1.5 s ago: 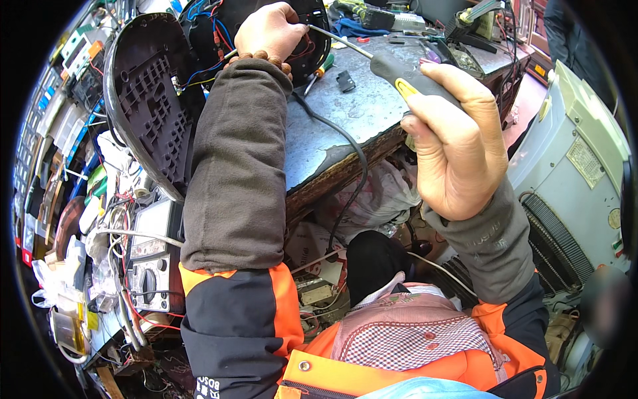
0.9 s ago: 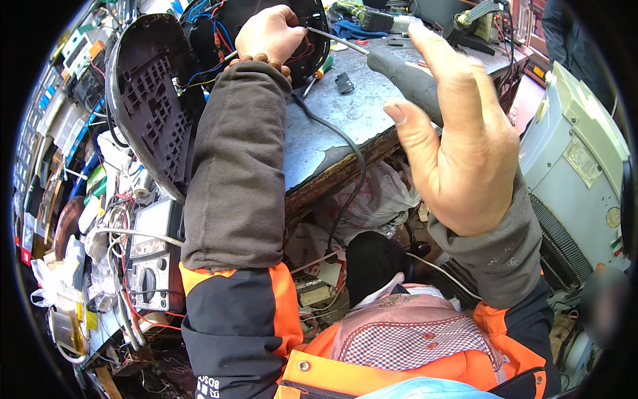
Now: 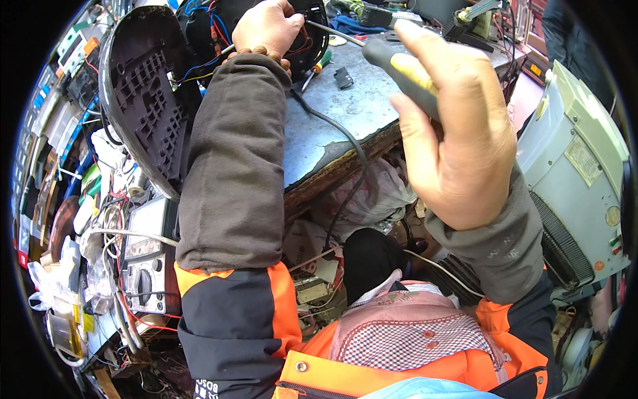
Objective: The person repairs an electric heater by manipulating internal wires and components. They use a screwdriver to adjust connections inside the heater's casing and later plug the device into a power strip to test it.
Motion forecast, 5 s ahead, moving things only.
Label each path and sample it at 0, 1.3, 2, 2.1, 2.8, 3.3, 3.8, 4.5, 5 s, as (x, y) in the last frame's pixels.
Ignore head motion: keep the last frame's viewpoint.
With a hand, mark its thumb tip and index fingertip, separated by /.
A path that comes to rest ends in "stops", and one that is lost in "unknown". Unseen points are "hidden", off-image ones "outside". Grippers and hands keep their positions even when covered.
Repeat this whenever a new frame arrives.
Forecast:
long screwdriver with grey and yellow handle: (394, 61) (395, 61) (396, 62) (407, 65) (502, 150) (510, 213) (476, 320) (450, 308) (450, 310)
small black switch with red wires: hidden hidden hidden hidden hidden (301, 18) (296, 22) (285, 21) (297, 19)
left hand: (299, 17)/(287, 14) (298, 16)/(286, 16) (303, 25)/(298, 9) (306, 24)/(298, 9) (305, 35)/(313, 17) (358, 64)/(357, 56) (299, 25)/(288, 5) (293, 25)/(283, 11) (300, 24)/(290, 8)
right hand: (405, 89)/(407, 18) (391, 84)/outside (395, 91)/(415, 17) (415, 98)/(442, 43) (516, 188)/(543, 163) (507, 260)/(556, 241) (474, 328)/(487, 315) (449, 317)/(452, 303) (449, 316)/(450, 305)

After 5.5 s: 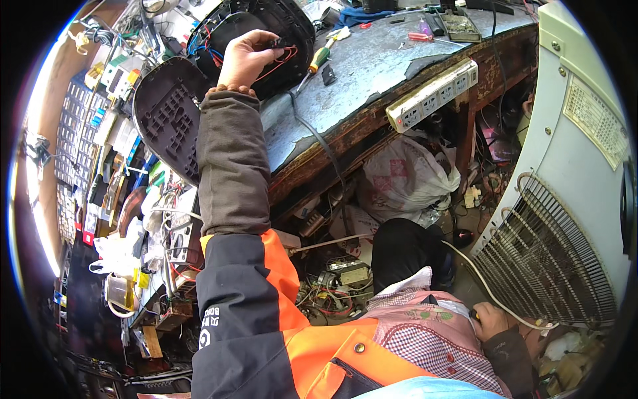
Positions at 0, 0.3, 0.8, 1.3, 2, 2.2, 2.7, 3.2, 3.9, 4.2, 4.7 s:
small black switch with red wires: (278, 43) (287, 64) (294, 71) (296, 70) (296, 49) (287, 29) (279, 29) (281, 30) stops
left hand: (280, 51)/(280, 39) (280, 74)/(286, 57) (290, 80)/(294, 61) (290, 80)/(295, 61) (292, 57)/(295, 45) (289, 38)/(288, 31) (280, 35)/(278, 24) (284, 36)/(282, 26) (289, 36)/(288, 29) (291, 37)/(288, 27) (272, 36)/(272, 20)

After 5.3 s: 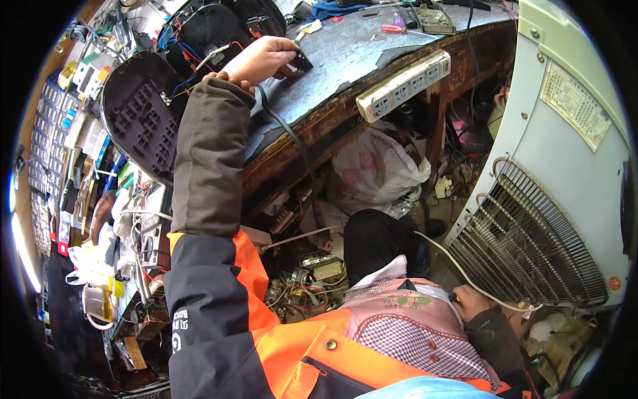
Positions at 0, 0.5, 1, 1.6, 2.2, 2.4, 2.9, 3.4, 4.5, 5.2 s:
left hand: (297, 54)/(300, 53) (296, 56)/(300, 52) (290, 58)/(292, 61) (290, 72)/(300, 60) (299, 62)/(299, 52) (300, 60)/(302, 52) (299, 63)/(301, 59) (307, 69)/(304, 60) (301, 70)/(304, 54) (270, 47)/(266, 50)

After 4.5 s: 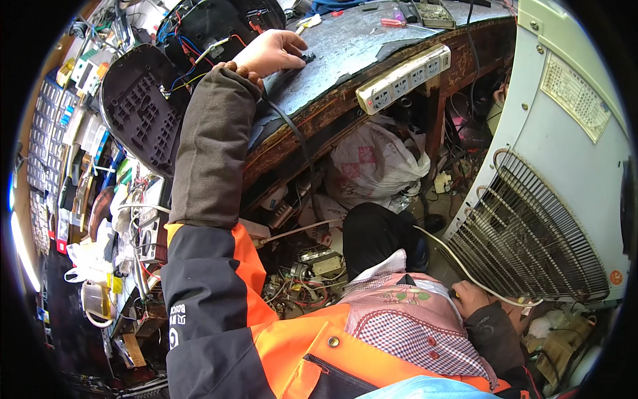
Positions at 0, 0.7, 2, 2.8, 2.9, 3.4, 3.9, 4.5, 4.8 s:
small black switch with red wires: (256, 14) (256, 14) (247, 17) (262, 33) (259, 27) (260, 18) (260, 18) (256, 13) (252, 16)
left hand: (300, 63)/(303, 47) (270, 40)/(265, 43) (252, 20)/(238, 14) (263, 40)/(259, 34) (262, 38)/(257, 35) (314, 55)/(317, 48) (322, 57)/(323, 53) (255, 22)/(253, 23) (254, 24)/(253, 26)

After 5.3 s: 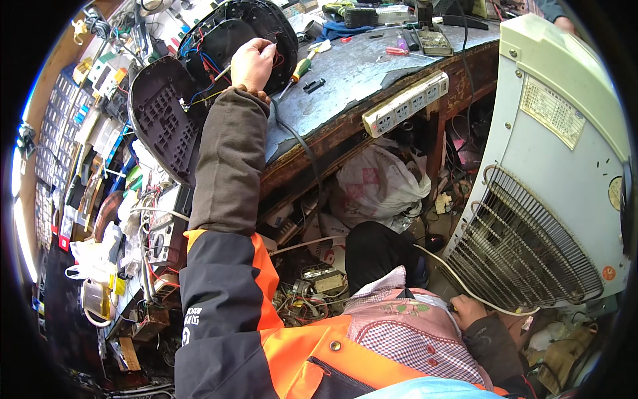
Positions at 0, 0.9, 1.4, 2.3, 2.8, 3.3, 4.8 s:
long screwdriver with grey and yellow handle: (451, 307) (450, 307) (450, 307) (451, 308) (451, 307) (450, 306) (347, 111)
small black switch with red wires: (273, 39) (263, 40) (271, 39) (257, 55) (255, 60) (258, 58) (263, 61)
left hand: (274, 45)/(272, 46) (267, 42)/(257, 39) (276, 46)/(266, 32) (258, 58)/(255, 51) (257, 65)/(253, 56) (259, 64)/(253, 57) (270, 63)/(266, 54)
right hand: (452, 313)/(454, 304) (452, 313)/(453, 306) (453, 313)/(453, 306) (454, 314)/(456, 306) (455, 315)/(456, 307) (452, 313)/(454, 305) (360, 138)/(373, 117)

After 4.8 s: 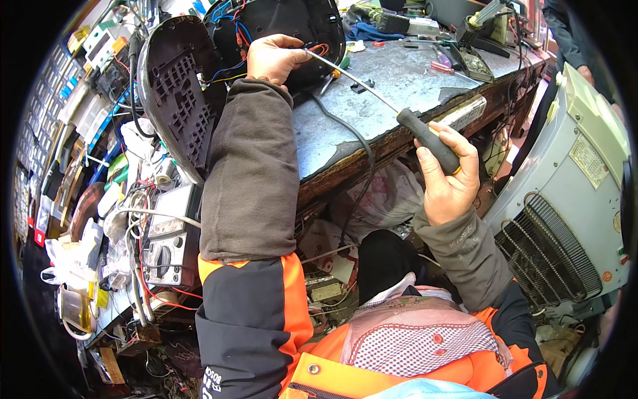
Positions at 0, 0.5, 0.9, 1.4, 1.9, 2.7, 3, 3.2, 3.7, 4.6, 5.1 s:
long screwdriver with grey and yellow handle: (411, 122) (411, 120) (411, 121) (409, 120) (397, 124) (417, 124) (418, 127) (420, 126) (441, 89) (421, 104) (421, 104)
small black switch with red wires: (302, 49) (303, 48) (303, 47) (303, 47) (304, 46) (310, 45) (312, 44) (310, 44) (314, 37) hidden hidden
left hand: (308, 53)/(303, 42) (309, 54)/(303, 42) (310, 52)/(303, 42) (309, 53)/(303, 43) (309, 54)/(303, 42) (315, 52)/(310, 41) (315, 52)/(311, 41) (312, 52)/(308, 40) (309, 44)/(307, 24) (415, 266)/(431, 260) (269, 259)/(244, 248)
right hand: (420, 152)/(439, 134) (420, 151)/(439, 132) (421, 151)/(439, 133) (419, 150)/(438, 132) (408, 157)/(417, 137) (448, 141)/(460, 119) (452, 141)/(456, 119) (449, 144)/(444, 127) (448, 99)/(455, 84) (415, 294)/(413, 289) (404, 307)/(402, 301)

